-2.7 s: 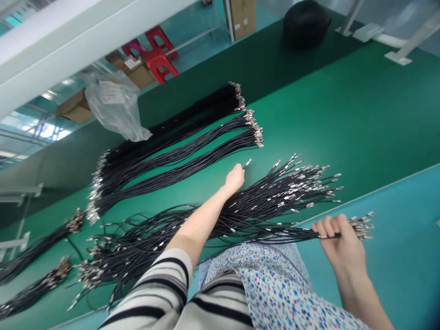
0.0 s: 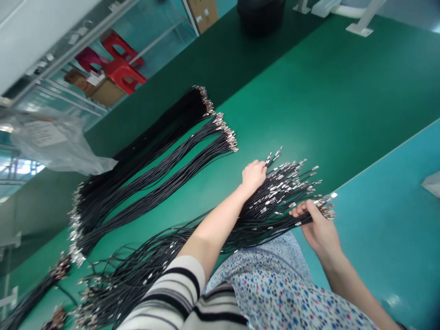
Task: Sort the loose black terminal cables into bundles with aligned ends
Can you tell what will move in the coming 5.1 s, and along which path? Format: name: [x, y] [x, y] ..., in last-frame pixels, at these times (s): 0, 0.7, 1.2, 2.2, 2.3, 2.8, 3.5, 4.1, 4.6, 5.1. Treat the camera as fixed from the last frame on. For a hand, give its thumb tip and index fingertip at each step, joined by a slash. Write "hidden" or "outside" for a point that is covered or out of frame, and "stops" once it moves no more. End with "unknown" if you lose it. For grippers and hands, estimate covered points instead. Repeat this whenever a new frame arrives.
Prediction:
bundle of black terminal cables: [292, 222] [294, 231] [292, 243] [288, 229] [288, 230] [288, 237] [282, 240] [273, 265] [290, 255] [285, 240]
black terminal cable: [267, 162] [295, 217] hidden hidden hidden hidden hidden hidden hidden hidden
black terminal cable: hidden hidden hidden hidden hidden hidden hidden hidden [243, 190] [247, 178]
left hand: [265, 167]/[263, 170] [295, 220]/[292, 222] [252, 183]/[248, 179] [238, 196]/[237, 194] [237, 198]/[235, 195] [235, 195]/[235, 195] [226, 227]/[232, 222] [252, 256]/[258, 250] [240, 198]/[241, 197] [246, 186]/[245, 184]
right hand: [307, 201]/[304, 209] [303, 211]/[303, 203] [314, 222]/[313, 234] [303, 205]/[307, 219] [303, 205]/[307, 221] [303, 212]/[309, 227] [303, 211]/[294, 203] [283, 241]/[280, 227] [311, 234]/[312, 239] [299, 216]/[305, 223]

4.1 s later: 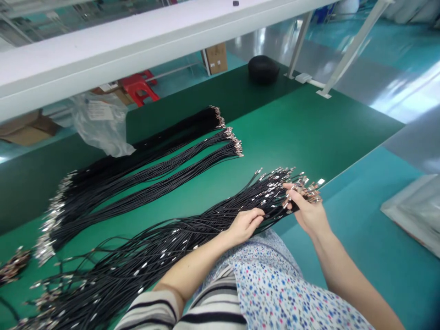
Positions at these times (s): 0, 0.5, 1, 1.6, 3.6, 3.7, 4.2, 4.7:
bundle of black terminal cables: [280, 211] [288, 222] [284, 211] [270, 198] hidden [126, 240] [226, 219] [207, 244]
black terminal cable: hidden hidden hidden hidden hidden hidden [247, 179] [234, 192]
left hand: [261, 217]/[265, 217] [246, 188]/[246, 188] [248, 182]/[248, 181] [255, 205]/[248, 205] unknown
right hand: [288, 191]/[285, 186] [303, 200]/[303, 209] [294, 191]/[298, 199] [274, 178]/[274, 180] [259, 197]/[259, 197] [258, 197]/[261, 200] [248, 211]/[248, 213] [225, 226]/[222, 232]

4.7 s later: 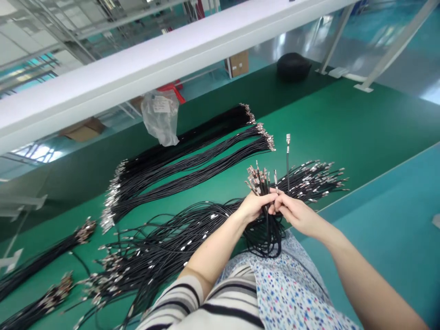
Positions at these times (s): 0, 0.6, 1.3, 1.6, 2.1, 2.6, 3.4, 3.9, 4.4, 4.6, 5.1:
bundle of black terminal cables: [263, 220] [243, 221] [208, 203] [210, 207] [205, 209] [208, 197] [235, 216] [236, 209] [250, 204] [248, 203] [253, 209]
black terminal cable: hidden hidden hidden [251, 195] [260, 181] [257, 176] [233, 233] [241, 222] hidden hidden hidden
left hand: [278, 194]/[282, 196] [235, 196]/[238, 197] [192, 182]/[192, 182] [191, 185]/[190, 185] [186, 185]/[184, 185] [204, 173]/[204, 174] [235, 192]/[232, 196] [230, 181]/[230, 183] [250, 182]/[247, 179] [246, 181]/[241, 180] [251, 185]/[250, 186]
right hand: [280, 206]/[276, 212] [274, 243]/[265, 247] [258, 190]/[257, 193] [256, 194]/[254, 194] [272, 172]/[271, 175] [262, 168]/[260, 174] [251, 260]/[258, 263] [266, 235]/[267, 246] [282, 179]/[285, 175] [282, 178]/[283, 175] [262, 192]/[259, 186]

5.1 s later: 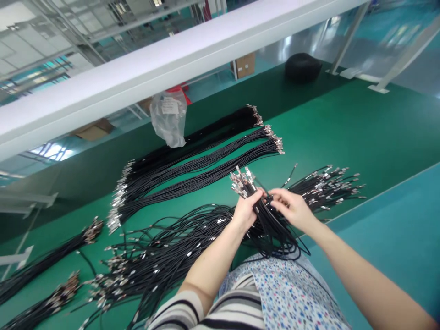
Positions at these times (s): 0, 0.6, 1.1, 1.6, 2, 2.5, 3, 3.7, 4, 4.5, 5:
bundle of black terminal cables: [265, 218] [289, 230] [288, 221] [272, 214] [250, 219] [254, 228] [249, 223] [265, 228] [261, 223] [242, 213] [253, 219]
black terminal cable: hidden hidden hidden hidden [292, 168] [253, 196] hidden hidden hidden hidden hidden
black terminal cable: hidden hidden hidden hidden hidden hidden hidden [292, 174] [289, 175] [258, 177] hidden
left hand: [263, 192]/[261, 192] [287, 201]/[285, 199] [286, 196]/[283, 203] [270, 186]/[265, 191] [242, 184]/[238, 188] [253, 195]/[254, 196] [242, 196]/[244, 194] [261, 203]/[262, 206] [254, 199]/[255, 201] [231, 180]/[230, 184] [246, 196]/[243, 199]
right hand: [274, 200]/[270, 192] [261, 185]/[258, 167] [271, 164]/[263, 160] [288, 191]/[294, 192] [278, 187]/[279, 179] [257, 205]/[254, 212] [261, 217]/[254, 209] [281, 182]/[285, 188] [276, 183]/[280, 179] [268, 187]/[262, 184] [279, 199]/[273, 200]

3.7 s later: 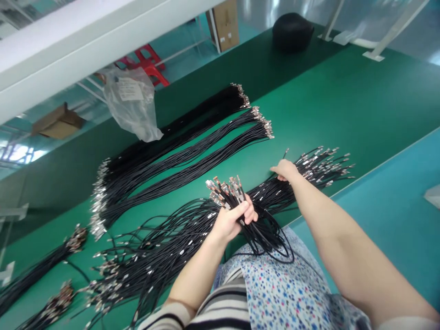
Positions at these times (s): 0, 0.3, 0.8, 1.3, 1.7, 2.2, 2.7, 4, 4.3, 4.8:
bundle of black terminal cables: [253, 229] [249, 224] [230, 211] [240, 219] [248, 221] [244, 207] [248, 215] [236, 212] [243, 218] [241, 219]
black terminal cable: [283, 159] [280, 161] [245, 169] hidden hidden hidden hidden hidden hidden hidden
left hand: [248, 202]/[249, 204] [240, 197]/[242, 199] [215, 176]/[214, 180] [231, 195]/[228, 197] [236, 190]/[231, 197] [239, 176]/[238, 175] [240, 189]/[237, 193] [226, 183]/[228, 175] [233, 193]/[234, 193] [225, 190]/[223, 198]
right hand: [271, 169]/[276, 174] [266, 171]/[271, 165] [256, 179]/[250, 176] [269, 191]/[264, 191] [287, 167]/[292, 166] [271, 170]/[274, 177] [275, 177]/[272, 182] [269, 206]/[261, 204] [271, 209]/[266, 209] [283, 164]/[287, 166]

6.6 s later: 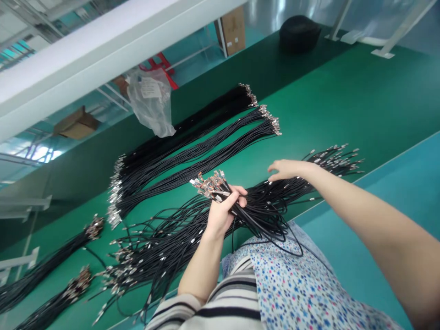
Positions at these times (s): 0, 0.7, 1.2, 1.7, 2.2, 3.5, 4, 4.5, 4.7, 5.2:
bundle of black terminal cables: [247, 216] [201, 220] [144, 227] [228, 206] [253, 203] [248, 204] [237, 205] [178, 229] [213, 212] [230, 211]
black terminal cable: hidden hidden hidden hidden hidden [280, 193] [283, 193] [269, 177] [221, 173] hidden
left hand: [237, 192]/[237, 195] [176, 201]/[177, 200] [87, 189]/[97, 195] [231, 180]/[230, 175] [260, 177]/[258, 177] [257, 174]/[251, 177] [242, 175]/[236, 180] [172, 184]/[173, 188] [212, 180]/[213, 173] [232, 185]/[228, 182]
right hand: [271, 178]/[269, 172] [271, 179]/[271, 182] [298, 170]/[302, 176] [226, 144]/[235, 148] [256, 161]/[258, 158] [275, 191]/[277, 197] [281, 189]/[279, 195] [266, 163]/[266, 178] [210, 173]/[221, 182] [233, 191]/[227, 187]

